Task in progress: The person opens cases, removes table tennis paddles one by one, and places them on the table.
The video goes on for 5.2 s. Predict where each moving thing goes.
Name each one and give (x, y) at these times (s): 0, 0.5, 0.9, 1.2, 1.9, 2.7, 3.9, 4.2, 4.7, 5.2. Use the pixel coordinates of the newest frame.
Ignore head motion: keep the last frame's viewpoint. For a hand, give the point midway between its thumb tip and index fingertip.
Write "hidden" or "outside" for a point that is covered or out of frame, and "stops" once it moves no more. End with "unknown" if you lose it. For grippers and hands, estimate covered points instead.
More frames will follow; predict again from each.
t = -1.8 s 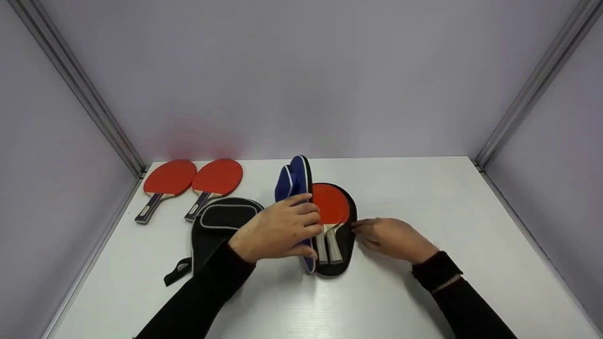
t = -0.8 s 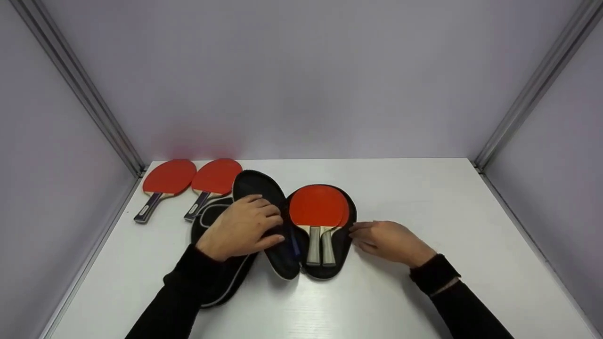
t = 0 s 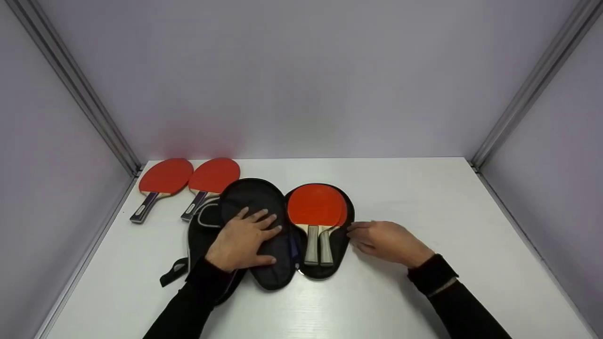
red paddle with gray handle: (314, 215) (314, 215) (314, 215) (313, 214) (314, 210) (325, 194) (386, 161) (402, 160) (422, 165) (429, 170)
right hand: (352, 238) (348, 239) (323, 251) (311, 257) (313, 244) (341, 207) (409, 173) (424, 171) (443, 171) (447, 176)

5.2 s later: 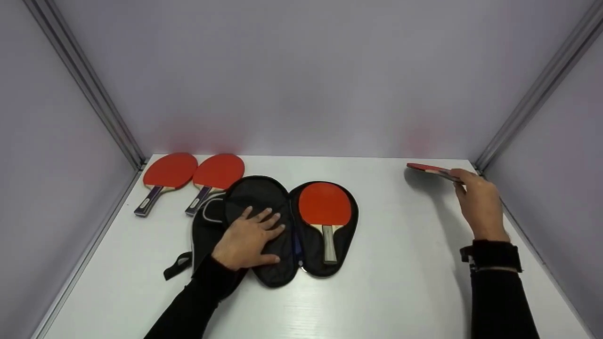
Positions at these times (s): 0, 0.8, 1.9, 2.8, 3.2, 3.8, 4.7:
red paddle with gray handle: (434, 171) (441, 169) (453, 173) (451, 181) stops
right hand: (452, 178) (458, 179) (468, 189) (463, 203) (451, 187) (408, 187) (356, 218)

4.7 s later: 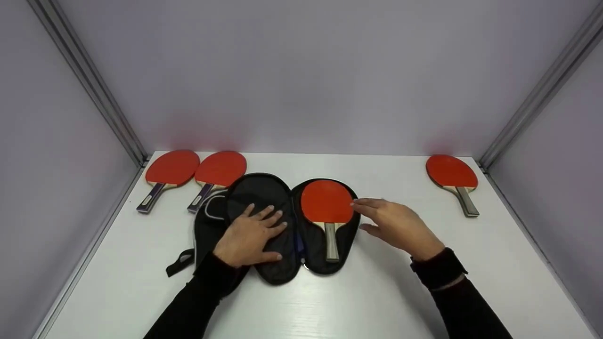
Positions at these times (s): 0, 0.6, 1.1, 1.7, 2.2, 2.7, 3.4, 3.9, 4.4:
red paddle with gray handle: (328, 211) (329, 210) (328, 210) (331, 207) (331, 203) (334, 195) (341, 184) (365, 173) (379, 172)
right hand: (358, 216) (338, 245) (331, 252) (335, 242) (337, 235) (344, 214) (359, 197) (380, 185) (393, 181)

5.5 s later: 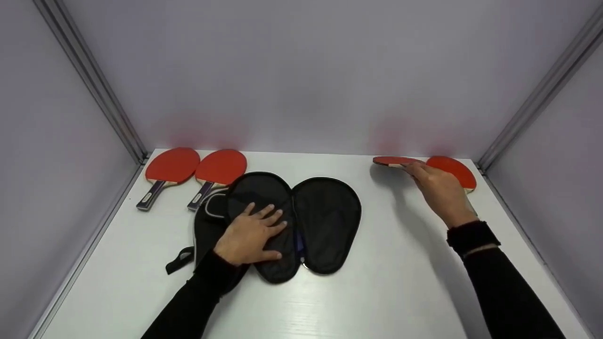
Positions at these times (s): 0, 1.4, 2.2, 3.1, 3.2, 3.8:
red paddle with gray handle: (401, 164) (403, 172) (405, 179) stops
right hand: (406, 174) (412, 194) (416, 206) (360, 225) (357, 228) (353, 234)

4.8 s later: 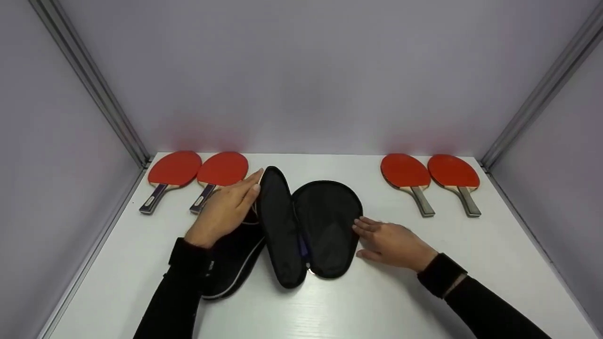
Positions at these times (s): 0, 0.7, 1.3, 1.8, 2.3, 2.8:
blue paddle case with black lining: (306, 226) (318, 226) (324, 223) (326, 226) stops
left hand: (263, 177) (298, 178) (318, 185) (321, 194) (326, 200) (327, 198)
right hand: (356, 238) (357, 239) (358, 238) (363, 238) (354, 245) (328, 264)

